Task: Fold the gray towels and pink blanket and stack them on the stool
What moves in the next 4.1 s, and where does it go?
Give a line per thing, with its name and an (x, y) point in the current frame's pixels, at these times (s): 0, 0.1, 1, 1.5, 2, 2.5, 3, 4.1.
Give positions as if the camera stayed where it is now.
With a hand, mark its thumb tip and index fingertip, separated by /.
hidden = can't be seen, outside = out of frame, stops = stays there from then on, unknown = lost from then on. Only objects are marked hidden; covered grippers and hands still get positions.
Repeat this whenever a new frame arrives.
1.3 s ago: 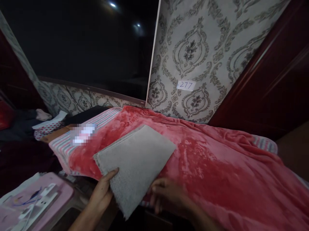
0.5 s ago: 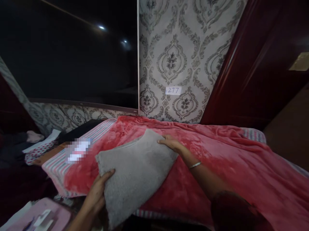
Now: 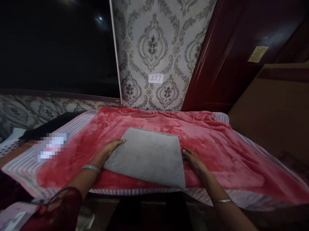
gray towel: (149, 155) (150, 154) (147, 148) stops
left hand: (125, 138)/(123, 135) (128, 140)/(127, 139) (123, 134)/(122, 128) (137, 137)/(136, 131) (137, 137)/(136, 130) (138, 138)/(137, 130) (130, 135)/(134, 131) (122, 132)/(124, 127)
right hand: (181, 148)/(178, 149) (180, 147)/(177, 149) (172, 139)/(174, 130) (140, 140)/(142, 132) (165, 136)/(167, 129) (149, 142)/(149, 134) (139, 147)/(141, 138) (132, 143)/(132, 134)

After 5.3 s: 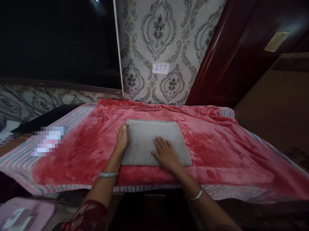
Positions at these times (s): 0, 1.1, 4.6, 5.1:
left hand: (124, 125)/(128, 123) (145, 131)/(139, 123) unknown
right hand: (152, 151)/(153, 141) (164, 128)/(167, 123) (197, 150)/(189, 148) (153, 135)/(154, 127)

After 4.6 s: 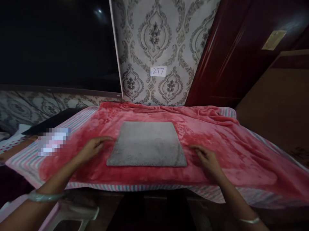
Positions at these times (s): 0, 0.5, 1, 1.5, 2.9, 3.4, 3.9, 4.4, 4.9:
right hand: (193, 151)/(187, 149) (151, 137)/(152, 129) (170, 136)/(172, 129) (129, 145)/(131, 134) (163, 166)/(165, 151) (157, 141)/(156, 131) (151, 130)/(153, 125) (155, 127)/(157, 121) (141, 131)/(143, 126)

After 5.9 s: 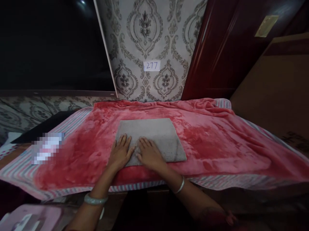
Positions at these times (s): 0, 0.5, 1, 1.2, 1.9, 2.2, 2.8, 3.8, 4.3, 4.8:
gray towel: (147, 141) (147, 142) (146, 142) (146, 142) (146, 142) (146, 142) (138, 158) (135, 148) (143, 149) (151, 147)
left hand: (133, 148)/(131, 139) (128, 144)/(124, 138) (109, 152)/(110, 149) (117, 158)/(117, 150) (131, 153)/(125, 146) (131, 153)/(126, 146) (110, 156)/(106, 151) unknown
right hand: (137, 154)/(138, 142) (177, 150)/(178, 139) (177, 151)/(177, 140) (177, 150)/(177, 140) (178, 150)/(178, 140) (177, 149)/(177, 140) (179, 140)/(176, 135) (175, 125)/(162, 129) (176, 131)/(169, 132) unknown

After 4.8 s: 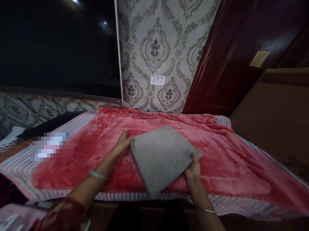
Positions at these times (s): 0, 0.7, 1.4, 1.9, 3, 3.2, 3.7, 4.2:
gray towel: (151, 156) (161, 155) (143, 155) stops
left hand: (135, 138)/(131, 130) (140, 147)/(137, 140) (120, 142)/(119, 140) unknown

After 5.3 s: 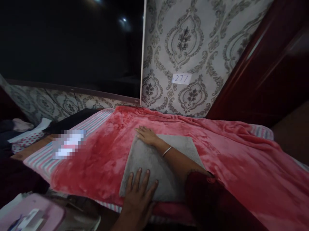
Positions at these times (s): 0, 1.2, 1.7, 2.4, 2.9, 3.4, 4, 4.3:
left hand: (148, 197)/(157, 181) (193, 210)/(200, 188) (136, 147)/(131, 140) (139, 151)/(136, 150) (135, 150)/(134, 153) (135, 153)/(135, 152) (137, 149)/(136, 152) (140, 150)/(137, 146)
right hand: (137, 137)/(135, 130) (192, 139)/(191, 133) (201, 157)/(196, 157) (194, 158)/(191, 156) (196, 160)/(192, 157) (197, 160)/(193, 157) (195, 159)/(191, 156) (195, 155)/(190, 151)

